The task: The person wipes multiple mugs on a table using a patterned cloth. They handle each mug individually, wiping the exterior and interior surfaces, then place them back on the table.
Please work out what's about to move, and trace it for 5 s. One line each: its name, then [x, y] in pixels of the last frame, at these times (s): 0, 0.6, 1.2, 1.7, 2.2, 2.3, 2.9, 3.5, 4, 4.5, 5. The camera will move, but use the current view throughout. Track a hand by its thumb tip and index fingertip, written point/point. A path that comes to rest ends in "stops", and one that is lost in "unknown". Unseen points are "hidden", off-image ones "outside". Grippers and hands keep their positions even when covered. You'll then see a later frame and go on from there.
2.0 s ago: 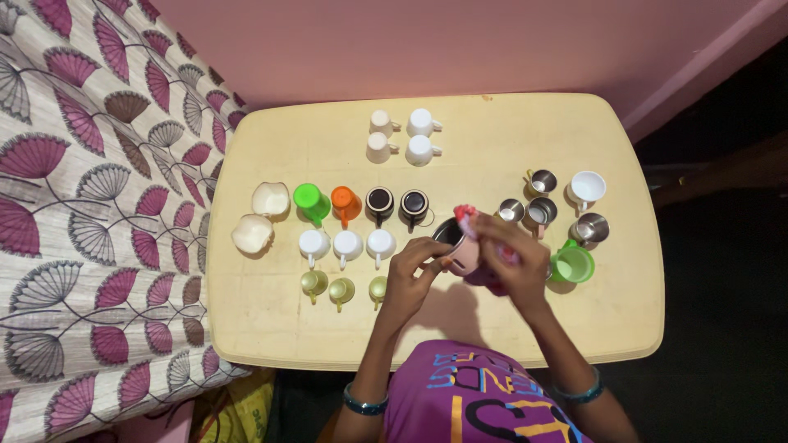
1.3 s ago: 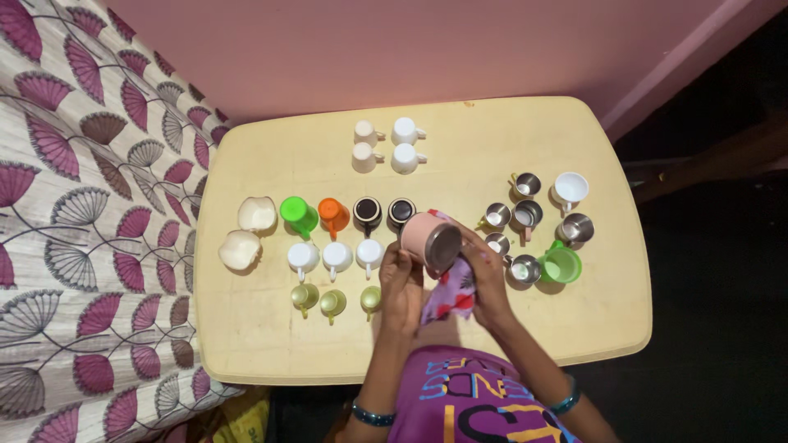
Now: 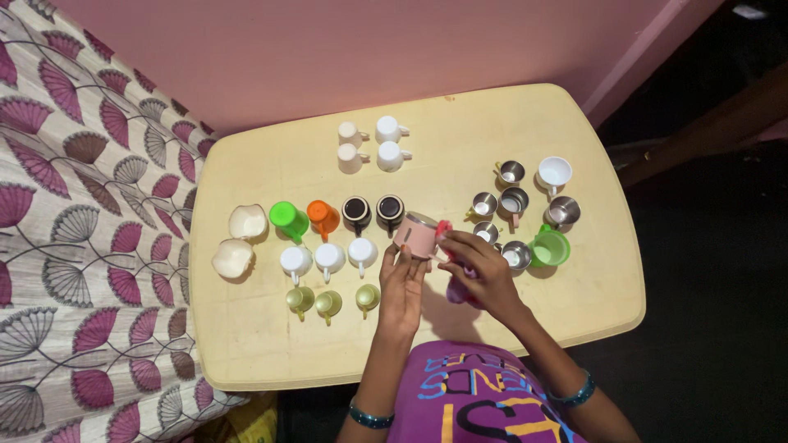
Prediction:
pink steel-lined mug: [417, 235] [419, 233] [435, 240] [420, 261] [417, 264] [417, 266] [413, 256] [430, 244] [421, 246] [420, 275] [432, 260]
purple and red floral cloth: [458, 273] [451, 272] [474, 283] [473, 250] [451, 273] [454, 280] [424, 256] [467, 265] [455, 278] [446, 238] [458, 251]
left hand: [404, 249]/[404, 238] [409, 249]/[409, 239] [464, 276]/[420, 223] [435, 261]/[410, 245] [427, 263]/[411, 246] [427, 267]/[412, 250] [409, 255]/[417, 244] [404, 249]/[428, 236] [391, 243]/[405, 227] [406, 252]/[424, 241] [414, 253]/[426, 247]
right hand: [443, 267]/[443, 240] [438, 257]/[437, 228] [465, 249]/[466, 241] [464, 265]/[467, 248] [444, 284]/[443, 266] [445, 288]/[447, 274] [424, 280]/[414, 257] [472, 260]/[481, 232] [476, 267]/[461, 257] [412, 286]/[414, 240] [426, 282]/[432, 279]

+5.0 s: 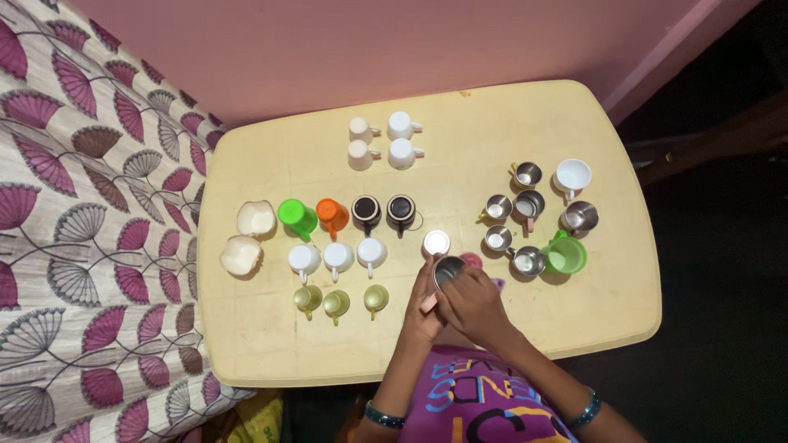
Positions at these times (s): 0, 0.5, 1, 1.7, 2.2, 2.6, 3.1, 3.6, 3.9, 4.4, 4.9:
pink steel-lined mug: [447, 273] [473, 287] [526, 304] [542, 302] stops
pink steel-lined mug: [436, 244] [436, 244] [436, 244] [436, 244] [438, 251] [441, 251] [442, 237] [419, 239] [419, 235] [426, 248] [428, 240]
purple and red floral cloth: [475, 266] [503, 340] [532, 356] [534, 350] [471, 308] [466, 308] [473, 255] [451, 283] [455, 287] [448, 284] [452, 277]
left hand: [428, 264]/[440, 257] [447, 267]/[466, 258] [493, 318]/[501, 319] [442, 278]/[444, 251] [448, 274]/[452, 246] [459, 264]/[445, 248] [443, 240]/[460, 237] [408, 241]/[434, 232] [408, 236]/[433, 232] [426, 236]/[448, 232] [428, 239]/[442, 237]
right hand: [441, 297]/[446, 294] [483, 292]/[485, 270] [536, 306]/[542, 296] [546, 286]/[551, 279] [463, 258]/[469, 244] [465, 265]/[473, 248] [483, 236]/[489, 225] [421, 267]/[435, 269] [415, 277]/[435, 264] [432, 249]/[428, 242] [444, 226]/[437, 228]

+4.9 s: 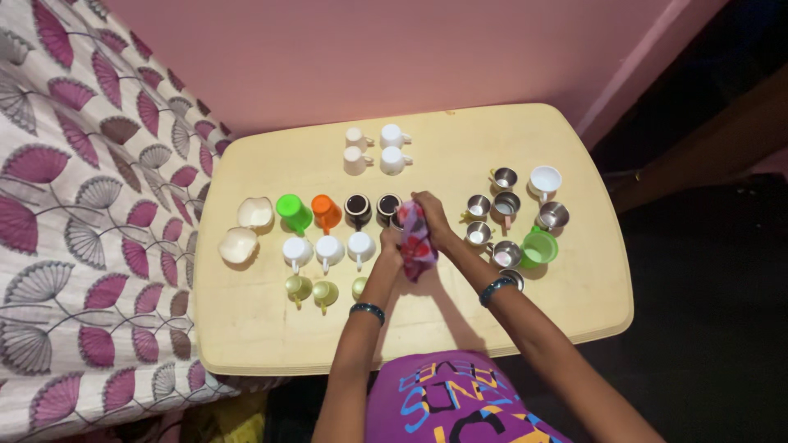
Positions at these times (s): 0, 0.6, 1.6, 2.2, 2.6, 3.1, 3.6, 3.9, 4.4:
pink steel-lined mug: [399, 219] [401, 220] [398, 236] [384, 225] [394, 228] [389, 209] [395, 215] [387, 210] [404, 202]
purple and red floral cloth: [415, 240] [425, 254] [389, 242] [376, 210] [393, 235] [386, 193] [410, 242] [396, 199] [385, 199]
left hand: [396, 211]/[410, 212] [390, 216]/[404, 213] [378, 216]/[393, 223] [360, 209]/[383, 207] [370, 203]/[391, 207] [380, 207]/[383, 194] [385, 213]/[385, 201] [382, 207]/[376, 183] [375, 212]/[390, 204]
right hand: [408, 192]/[402, 197] [396, 246]/[410, 236] [382, 249]/[384, 238] [364, 243]/[363, 212] [378, 247]/[384, 228] [397, 219]/[387, 193] [421, 220]/[415, 203] [414, 223]/[401, 196] [403, 222]/[382, 201]

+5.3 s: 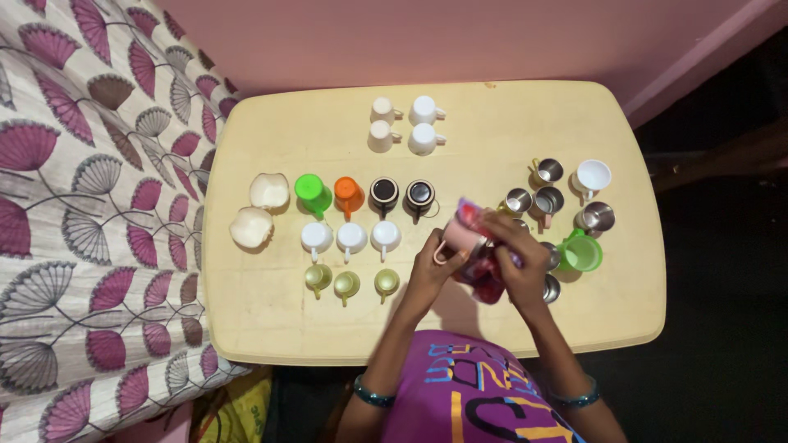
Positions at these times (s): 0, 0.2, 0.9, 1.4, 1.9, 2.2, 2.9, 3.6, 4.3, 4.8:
pink steel-lined mug: [464, 239] [465, 230] [480, 242] [482, 251] [481, 260] [474, 264] [474, 278] [471, 277] [477, 274] [468, 274]
purple and red floral cloth: [483, 265] [460, 239] [502, 278] [511, 292] [489, 297] [480, 303] [478, 312] [478, 310] [482, 302] [481, 296]
left hand: [464, 255]/[460, 242] [464, 259]/[456, 248] [472, 263]/[467, 226] [460, 259]/[451, 258] [461, 269]/[453, 270] [460, 274]/[452, 274] [453, 288]/[448, 286] [455, 283]/[450, 282] [473, 287]/[457, 285] [471, 287]/[453, 266]
right hand: [500, 248]/[487, 221] [484, 265]/[466, 247] [494, 251]/[491, 228] [509, 279]/[489, 259] [498, 270]/[495, 256] [474, 288]/[473, 275] [494, 290]/[494, 276] [481, 291]/[478, 279] [480, 289]/[478, 284] [485, 284]/[483, 274]

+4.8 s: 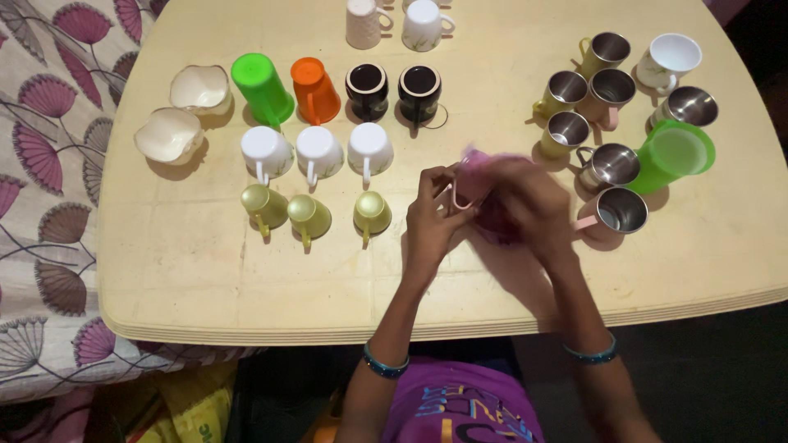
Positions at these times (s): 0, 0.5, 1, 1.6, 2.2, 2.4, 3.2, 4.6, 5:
pink steel-lined mug: [473, 186] [470, 181] [476, 189] [477, 189] [482, 177] [480, 168] [437, 194] [545, 190] [545, 190]
purple and red floral cloth: [495, 207] [494, 219] [497, 223] [492, 234] [493, 233] [481, 238] [466, 249] stops
left hand: [479, 207]/[452, 175] [474, 206]/[446, 174] [474, 211]/[454, 166] [476, 211]/[455, 169] [482, 210]/[456, 155] [451, 184]/[457, 169] [402, 184]/[420, 170] [445, 108]/[429, 51] [423, 105]/[418, 70]
right hand: [500, 189]/[496, 170] [495, 179]/[492, 158] [499, 169]/[489, 155] [512, 172]/[507, 148] [523, 152]/[509, 140] [522, 174]/[519, 155] [481, 247]/[467, 209] [487, 257]/[470, 230] [483, 258]/[466, 232]

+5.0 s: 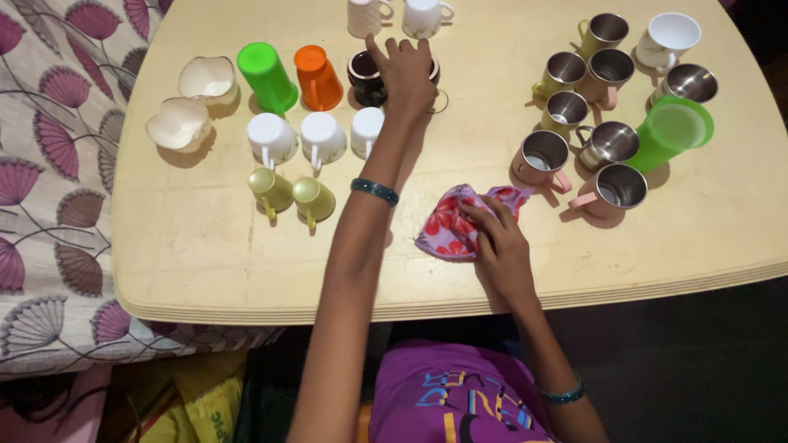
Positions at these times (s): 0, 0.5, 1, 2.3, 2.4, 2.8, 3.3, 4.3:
purple and red floral cloth: [461, 223] [503, 217] [467, 255] [470, 266] [470, 266] [469, 291] [464, 281] [461, 274]
black mug with white swirls: [427, 74] [457, 107] [436, 213] [468, 221] [468, 217] [474, 225] [481, 202] [449, 203]
left hand: [426, 87]/[420, 51] [447, 97]/[450, 99] [427, 190]/[453, 198] [473, 209]/[466, 190] [473, 205]/[467, 187] [471, 261]/[482, 188] [464, 219]/[456, 202] [450, 210]/[439, 206]
right hand: [482, 233]/[466, 207] [558, 172]/[578, 161] [448, 265]/[458, 216] [475, 263]/[461, 238] [465, 265]/[460, 240] [520, 231]/[500, 222] [497, 223]/[486, 206] [470, 238]/[462, 209]

